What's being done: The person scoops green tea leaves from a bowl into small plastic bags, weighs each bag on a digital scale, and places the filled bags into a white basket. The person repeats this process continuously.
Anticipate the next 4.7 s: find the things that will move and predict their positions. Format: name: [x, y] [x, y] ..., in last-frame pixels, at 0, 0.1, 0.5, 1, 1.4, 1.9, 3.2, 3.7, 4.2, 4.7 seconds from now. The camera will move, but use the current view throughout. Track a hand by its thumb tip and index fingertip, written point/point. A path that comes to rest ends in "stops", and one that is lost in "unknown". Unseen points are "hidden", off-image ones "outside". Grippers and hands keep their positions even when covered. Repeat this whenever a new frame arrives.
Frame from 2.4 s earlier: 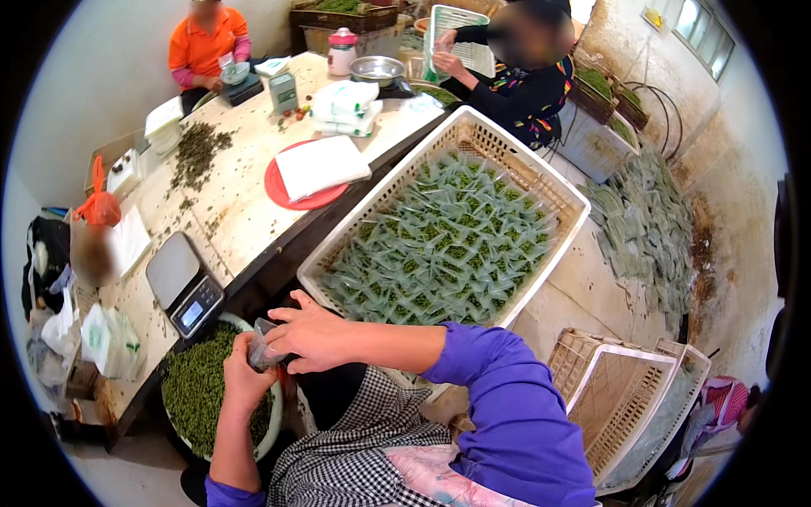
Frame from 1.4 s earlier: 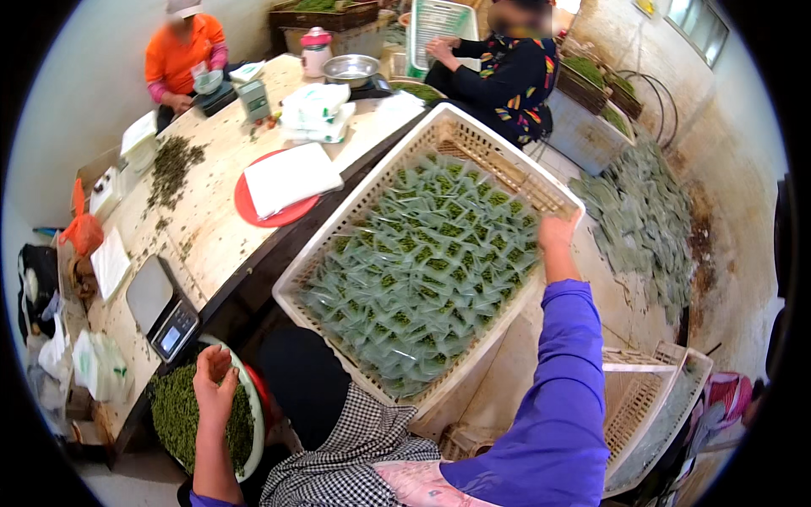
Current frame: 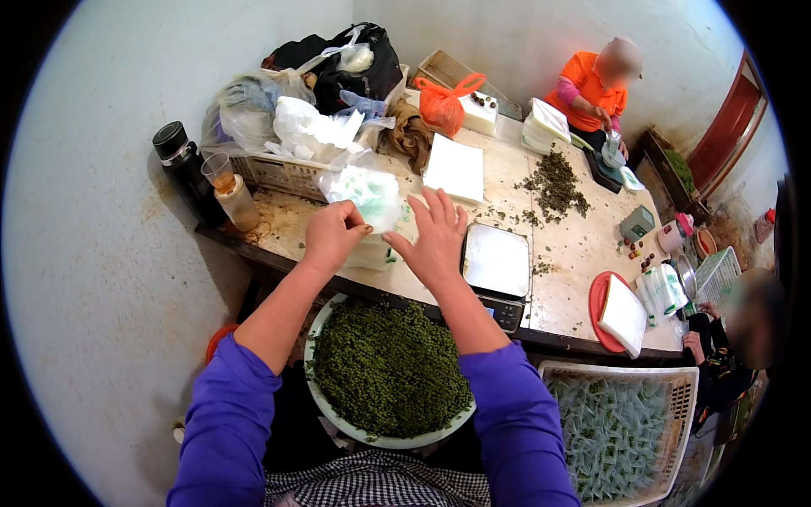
small clear plastic bag: [365, 199] [368, 196] [392, 238] [395, 377] [356, 353] [365, 341] [415, 353] [410, 350] [408, 352] [411, 359]
handful of green tea leaves: hidden hidden hidden hidden hidden [433, 346] [427, 337] [425, 351] [415, 363] hidden
left hand: [364, 227]/[356, 227] [366, 225]/[356, 227] [384, 263]/[376, 263] [377, 418]/[388, 411] [348, 377]/[343, 375] [357, 359]/[351, 355] [402, 368]/[401, 361] [406, 382]/[402, 382] [393, 376]/[393, 378] [400, 388]/[399, 387]
right hand: [392, 233]/[412, 203] [380, 220]/[398, 193] [390, 234]/[398, 224] [409, 393]/[411, 387] [426, 355]/[453, 332] [418, 370]/[421, 344] [448, 339]/[457, 321] [429, 370]/[440, 341] [422, 379]/[431, 349] [424, 364]/[434, 349]

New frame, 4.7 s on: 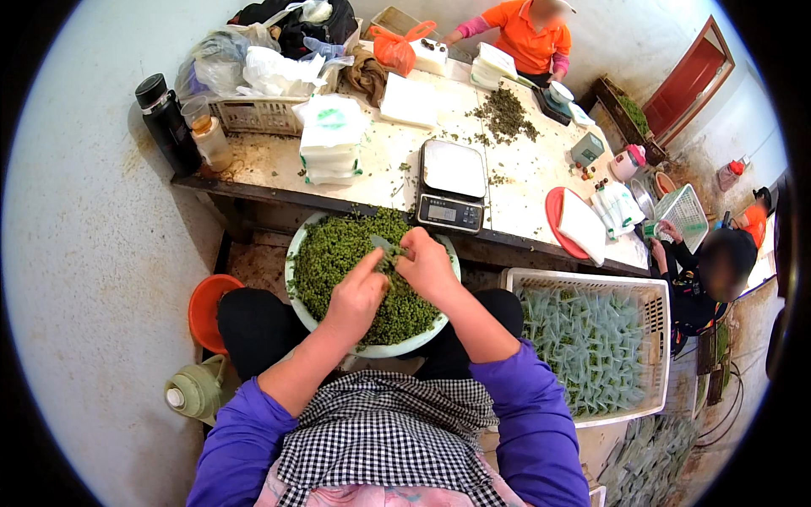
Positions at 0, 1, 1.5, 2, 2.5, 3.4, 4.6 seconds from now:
small clear plastic bag: [387, 255] [407, 246] [421, 210] [453, 166] stops
thin green stem: hidden hidden hidden hidden [408, 243] [383, 247] hidden
left hand: [380, 284]/[379, 282] [370, 252]/[356, 226] [372, 224]/[366, 214] [403, 243]/[407, 235] [393, 245]/[391, 242] [371, 248]/[370, 250] [181, 285]/[179, 282]
right hand: [399, 260]/[406, 245] [422, 241]/[430, 238] [446, 202]/[449, 205] [456, 211]/[456, 209] [427, 245]/[427, 234] [386, 262]/[392, 237] [426, 246]/[427, 241]

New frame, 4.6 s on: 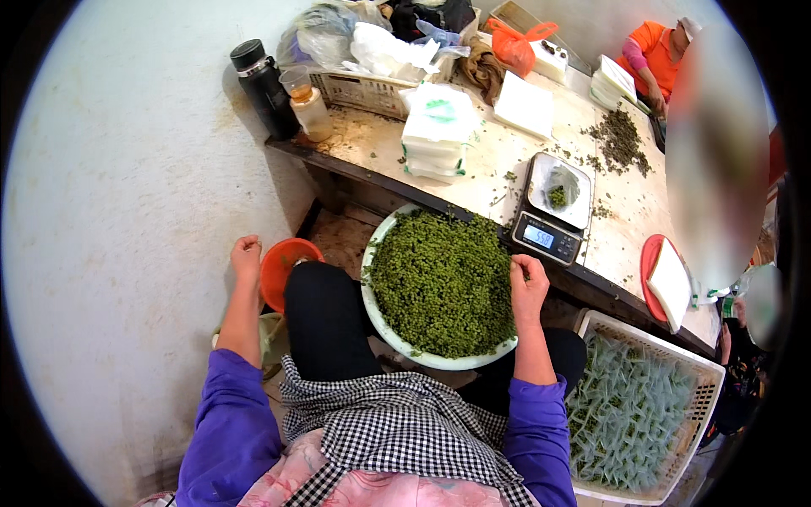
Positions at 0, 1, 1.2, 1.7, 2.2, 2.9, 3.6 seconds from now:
small green sprig: hidden [552, 198] [540, 208] [508, 236] [477, 262] [492, 251] [485, 265]
left hand: [257, 241]/[257, 238] [542, 211]/[546, 200] [549, 206]/[551, 199] [511, 219]/[509, 218] [475, 251]/[474, 243] [487, 254]/[491, 232] [474, 266]/[480, 257]
right hand: [514, 265]/[516, 260] [536, 260]/[537, 254] [534, 259]/[536, 253] [526, 260]/[534, 248] [487, 268]/[495, 255] [491, 267]/[492, 262] [488, 274]/[493, 264]

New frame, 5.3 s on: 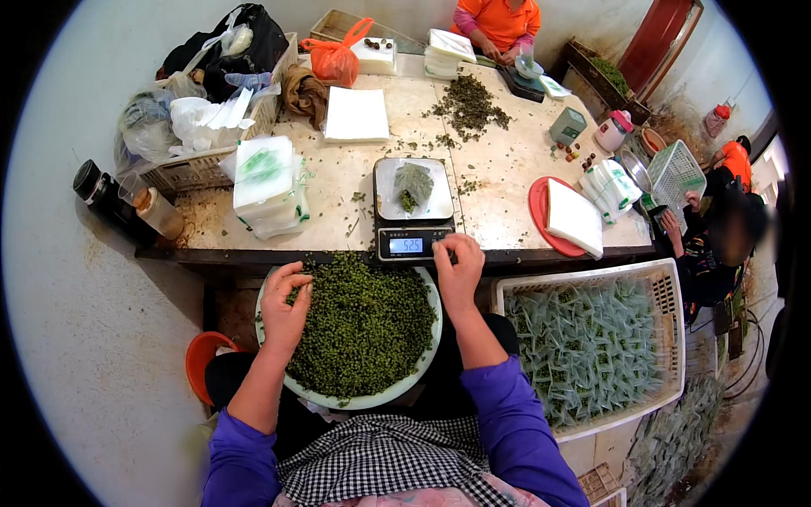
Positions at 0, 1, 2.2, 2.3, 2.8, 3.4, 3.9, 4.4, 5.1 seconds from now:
small clear plastic bag: [412, 185] [397, 196] [396, 198] [393, 198] [402, 250] [421, 380] [416, 363] [518, 334] hidden
left hand: [308, 287]/[308, 280] [337, 250]/[336, 245] [372, 248]/[371, 241] [366, 263]/[364, 256] [377, 291]/[367, 255] [410, 386]/[411, 357] [410, 370]/[411, 346] [502, 350]/[514, 315] [443, 317]/[449, 296]
right hand: [435, 246]/[441, 245] [410, 216]/[417, 194] [409, 230]/[422, 208] [403, 219]/[414, 197] [418, 249]/[420, 237] [429, 419]/[433, 382] [434, 388]/[427, 367] [526, 348]/[525, 342] [653, 371]/[651, 372]

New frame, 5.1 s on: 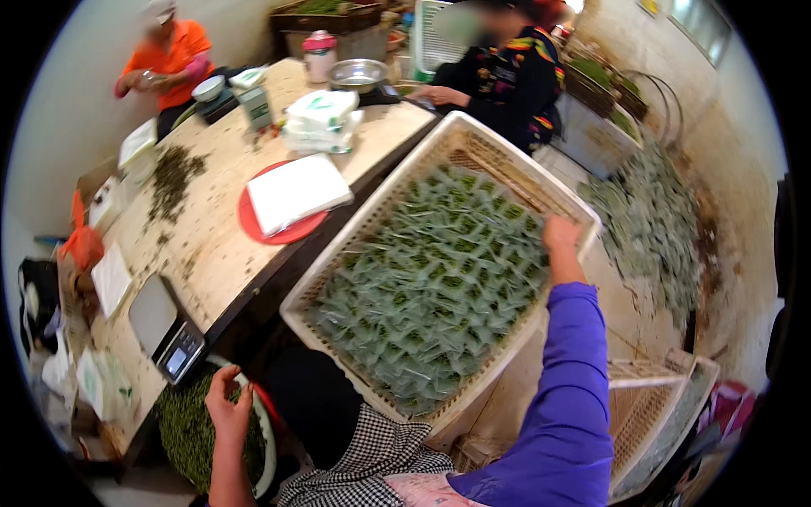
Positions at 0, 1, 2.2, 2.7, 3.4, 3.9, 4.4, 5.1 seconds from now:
small clear plastic bag: hidden [93, 376] [94, 378] [207, 464] [158, 459] [160, 450] [168, 438] [187, 436]
handful of green tea leaves: hidden hidden hidden hidden hidden [190, 387] [167, 386] [146, 422]
left hand: [245, 387]/[232, 369] [110, 394]/[108, 391] [117, 409]/[114, 417] [223, 494]/[212, 485] [168, 470]/[164, 472] [167, 460]/[162, 461] [176, 450]/[169, 449] [194, 446]/[184, 444]
right hand: [550, 224]/[550, 226] [144, 351]/[137, 345] [111, 377]/[116, 374] [225, 458]/[225, 452] [210, 428]/[195, 405] [192, 396]/[183, 383] [165, 389]/[159, 379] [148, 426]/[131, 401]

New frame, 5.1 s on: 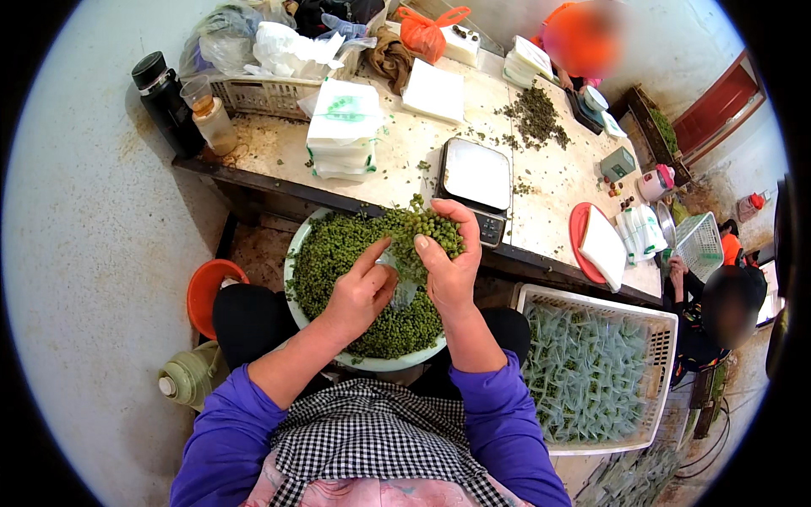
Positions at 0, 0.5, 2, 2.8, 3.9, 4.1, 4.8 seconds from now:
small clear plastic bag: [400, 276] [399, 286] [391, 280] [393, 274] [399, 282] [399, 279] [345, 247]
handful of green tea leaves: [422, 236] [407, 253] [400, 263] hidden hidden hidden hidden
left hand: [387, 286]/[388, 277] [389, 286]/[390, 283] [386, 287]/[383, 286] [377, 289]/[376, 281] [396, 322]/[396, 316] [399, 321]/[398, 314] [329, 252]/[329, 232]
right hand: [418, 240]/[436, 207] [408, 270]/[412, 233] [411, 271]/[426, 247] [414, 276]/[420, 261] [409, 291]/[419, 277] [417, 283]/[427, 275] [428, 253]/[434, 248]

